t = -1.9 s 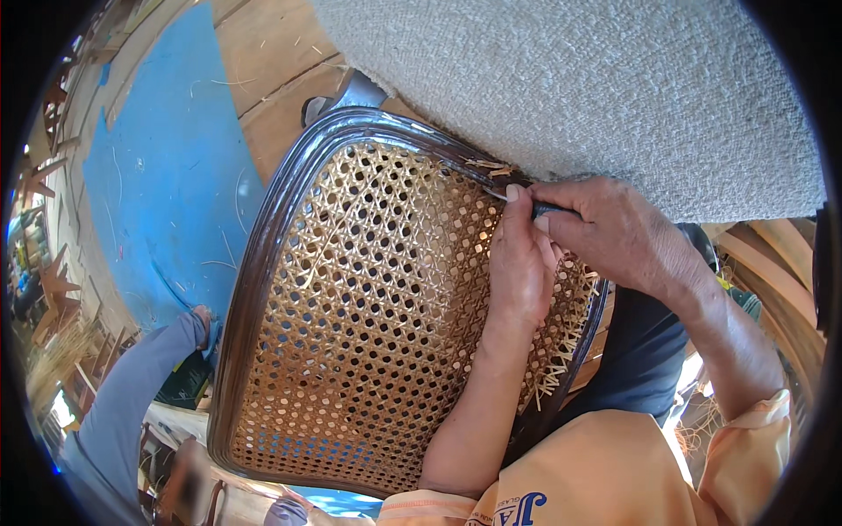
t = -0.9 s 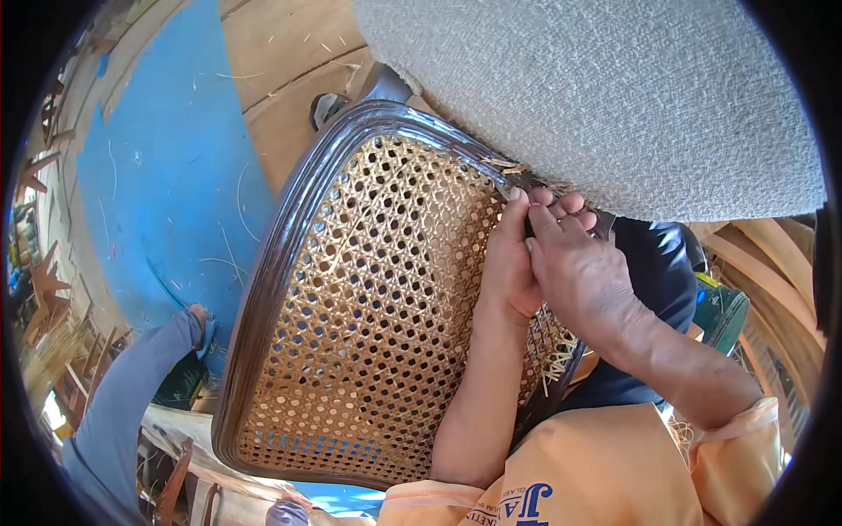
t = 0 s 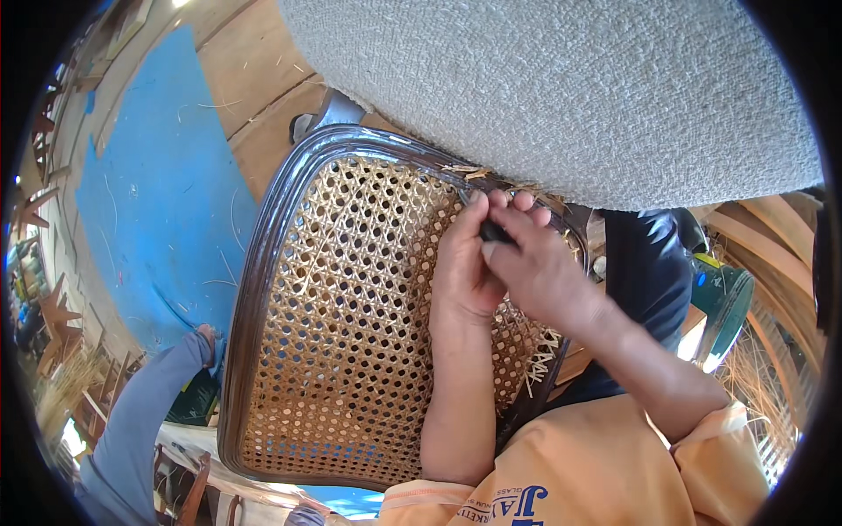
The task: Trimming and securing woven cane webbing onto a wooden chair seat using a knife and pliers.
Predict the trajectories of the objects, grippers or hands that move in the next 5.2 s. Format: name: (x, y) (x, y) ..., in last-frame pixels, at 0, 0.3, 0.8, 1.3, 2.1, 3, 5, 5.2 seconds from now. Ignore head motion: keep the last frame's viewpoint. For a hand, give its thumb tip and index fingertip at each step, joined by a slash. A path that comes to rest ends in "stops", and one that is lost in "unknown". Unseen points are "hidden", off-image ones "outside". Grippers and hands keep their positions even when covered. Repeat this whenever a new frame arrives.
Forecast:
black-handled knife: (489, 229) (494, 225) (499, 224) (500, 228) (508, 214) (473, 178) (469, 208) (461, 216)
left hand: (481, 199)/(504, 202) (481, 191)/(506, 196) (488, 191)/(511, 193) (493, 194)/(507, 200) (485, 188)/(522, 185) (442, 171)/(495, 152) (457, 208)/(468, 222) (415, 238)/(424, 238)
right hand: (493, 258)/(483, 210) (503, 245)/(493, 205) (511, 249)/(500, 203) (508, 256)/(499, 201) (527, 229)/(514, 191) (479, 196)/(481, 174) (471, 228)/(472, 194) (466, 241)/(468, 203)

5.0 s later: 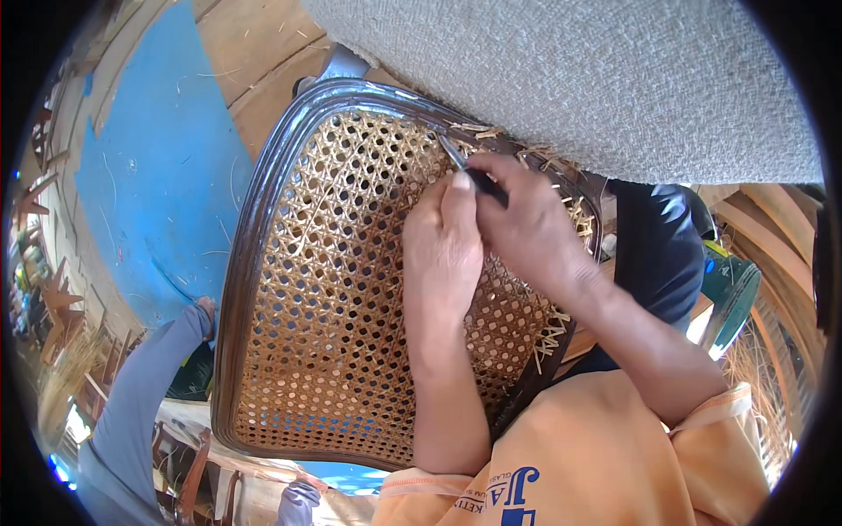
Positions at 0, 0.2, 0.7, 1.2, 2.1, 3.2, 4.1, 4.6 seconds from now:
black-handled knife: (476, 176) (467, 185) (448, 172) (464, 179) (461, 168) (475, 151) (459, 139) (454, 136)
loose cane strand: hidden hidden (284, 209) (254, 136) (321, 71) (333, 55) hidden hidden
left hand: (463, 175)/(475, 191) (417, 205)/(427, 206) (438, 142)/(438, 122) (431, 115)/(423, 110) (418, 128)/(429, 114) (431, 110)/(426, 108) (308, 113)/(280, 119) (313, 112)/(281, 126)
right hand: (478, 196)/(479, 161) (472, 211)/(475, 171) (458, 231)/(464, 181) (478, 204)/(469, 171) (473, 193)/(465, 152) (487, 170)/(487, 141) (483, 141)/(494, 139) (528, 112)/(525, 103)

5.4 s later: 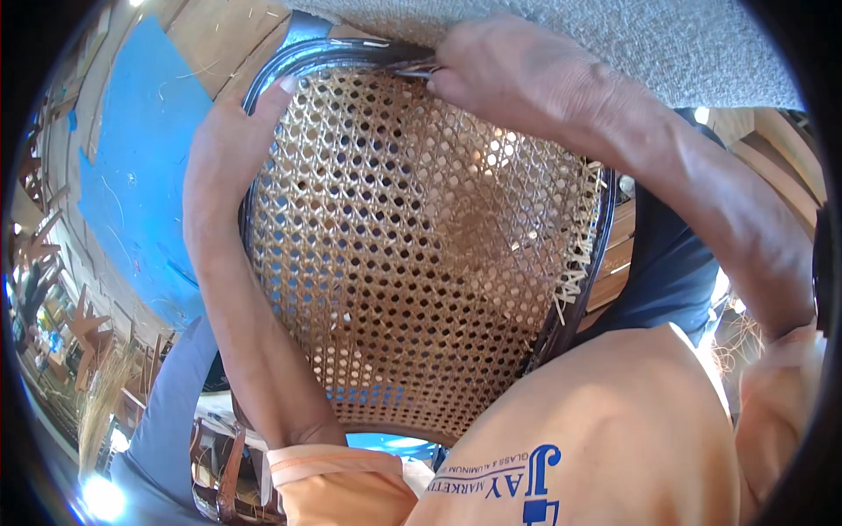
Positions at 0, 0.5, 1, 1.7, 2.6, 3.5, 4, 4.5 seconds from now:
black-handled knife: (426, 74) (438, 99) (436, 85) hidden (418, 94) (416, 86) (412, 82) hidden
left hand: (286, 79)/(252, 102) (286, 86)/(247, 121) (291, 82)/(259, 110) (294, 84)/(260, 106) (291, 90)/(249, 121) (294, 87)/(260, 112) stops
right hand: (449, 69)/(479, 63) (448, 122)/(451, 81) (454, 96)/(448, 73) (459, 30)/(486, 13) (429, 106)/(435, 89) (421, 94)/(423, 74) (417, 85)/(420, 71) (392, 77)/(416, 65)

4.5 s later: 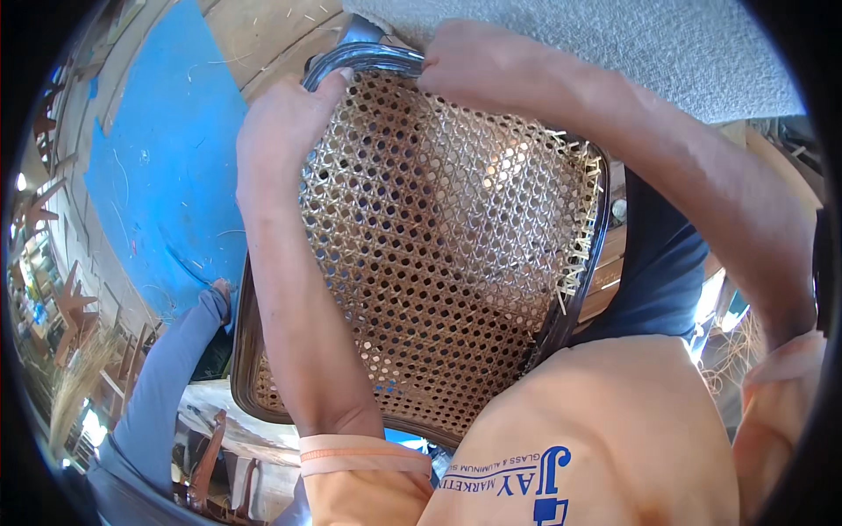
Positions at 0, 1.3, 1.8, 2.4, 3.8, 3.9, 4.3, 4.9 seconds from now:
black-handled knife: hidden (413, 100) (412, 112) (407, 114) (459, 86) (460, 85) (459, 91) (457, 99)
left hand: (339, 79)/(299, 101) (352, 75)/(329, 56) (424, 66)/(414, 63) (422, 53)/(413, 68) (302, 76)/(298, 118) (304, 74)/(296, 117) (306, 76)/(298, 118) (301, 71)/(287, 108)
right hand: (426, 82)/(445, 76) (429, 135)/(432, 104) (416, 129)/(432, 133) (408, 138)/(422, 137) (502, 78)/(502, 80) (501, 66)/(506, 72) (482, 62)/(497, 61) (467, 110)/(471, 92)

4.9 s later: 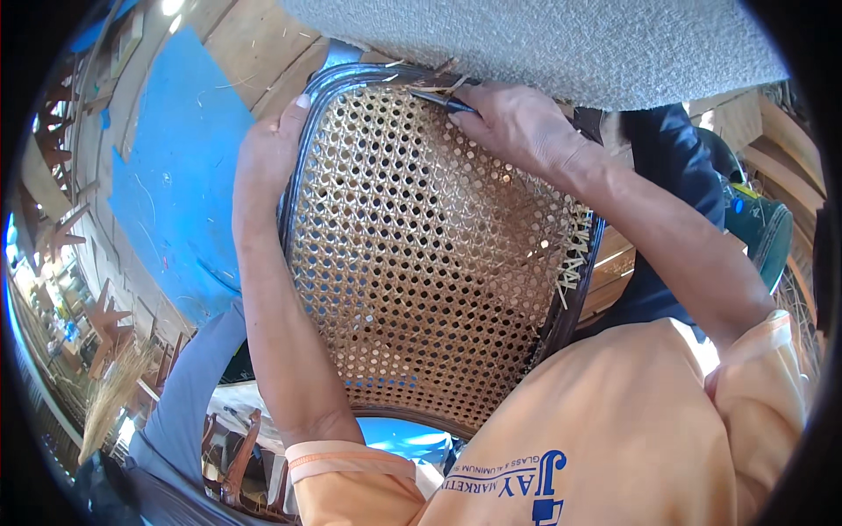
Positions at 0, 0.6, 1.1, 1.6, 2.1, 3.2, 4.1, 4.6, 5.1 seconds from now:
wooden chair with cane back and white cushion: (432, 237) (430, 239) (428, 239) (425, 244) (424, 247) (424, 247) (424, 247) (428, 245) (468, 262)
black-handled knife: (451, 104) (462, 108) (439, 98) (458, 112) (504, 116) (617, 207) (605, 225) (586, 256) (638, 193)
left hand: (298, 95)/(293, 128) (324, 89)/(311, 81) (314, 87)/(292, 104) (311, 91)/(288, 106) (394, 92)/(384, 72) (471, 111)/(460, 104) (380, 224)/(347, 208) (281, 298)/(288, 303) (334, 326)/(347, 320)
right hand: (461, 114)/(464, 95) (477, 115)/(485, 107) (460, 93)/(484, 96) (463, 119)/(471, 102) (514, 133)/(513, 99) (609, 217)/(604, 206) (593, 224)/(584, 234) (569, 253)/(554, 261) (615, 198)/(604, 210)

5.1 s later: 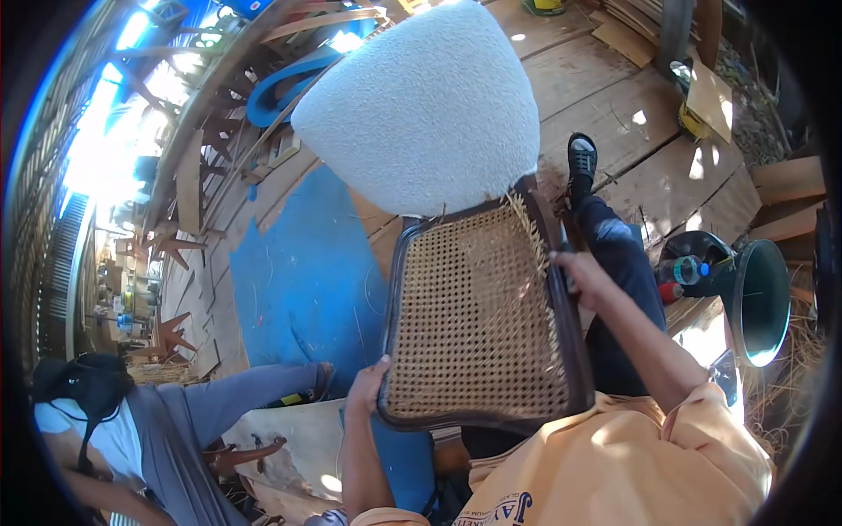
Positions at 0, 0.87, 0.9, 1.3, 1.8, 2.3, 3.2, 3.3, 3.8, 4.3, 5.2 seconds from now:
wooden chair with cane back and white cushion: (476, 313) (525, 284) (525, 284) (529, 284) (523, 280) (524, 281) (517, 287) (517, 287) (513, 272) (514, 277) (520, 279)
black-handled knife: (567, 250) (609, 214) (594, 216) (507, 210) (522, 194) (549, 198) (549, 235) (543, 232) (477, 240) (465, 230) (460, 226)
left hand: (387, 354)/(395, 366) (486, 229)/(476, 231) (483, 225)/(472, 225) (469, 224)/(459, 217) (459, 225)/(455, 221) (465, 229)/(459, 222) (456, 218)/(454, 228) (455, 220)/(453, 233) (458, 214)/(459, 224) (430, 243)/(422, 246) (433, 244)/(440, 255)
right hand: (550, 254)/(552, 269) (590, 212)/(602, 200) (580, 217)/(592, 205) (509, 216)/(515, 216) (525, 193)/(534, 196) (553, 203)/(557, 198) (546, 243)/(550, 232) (543, 242)/(544, 232) (489, 249)/(480, 236) (473, 227)/(466, 221) (463, 223)/(468, 221)

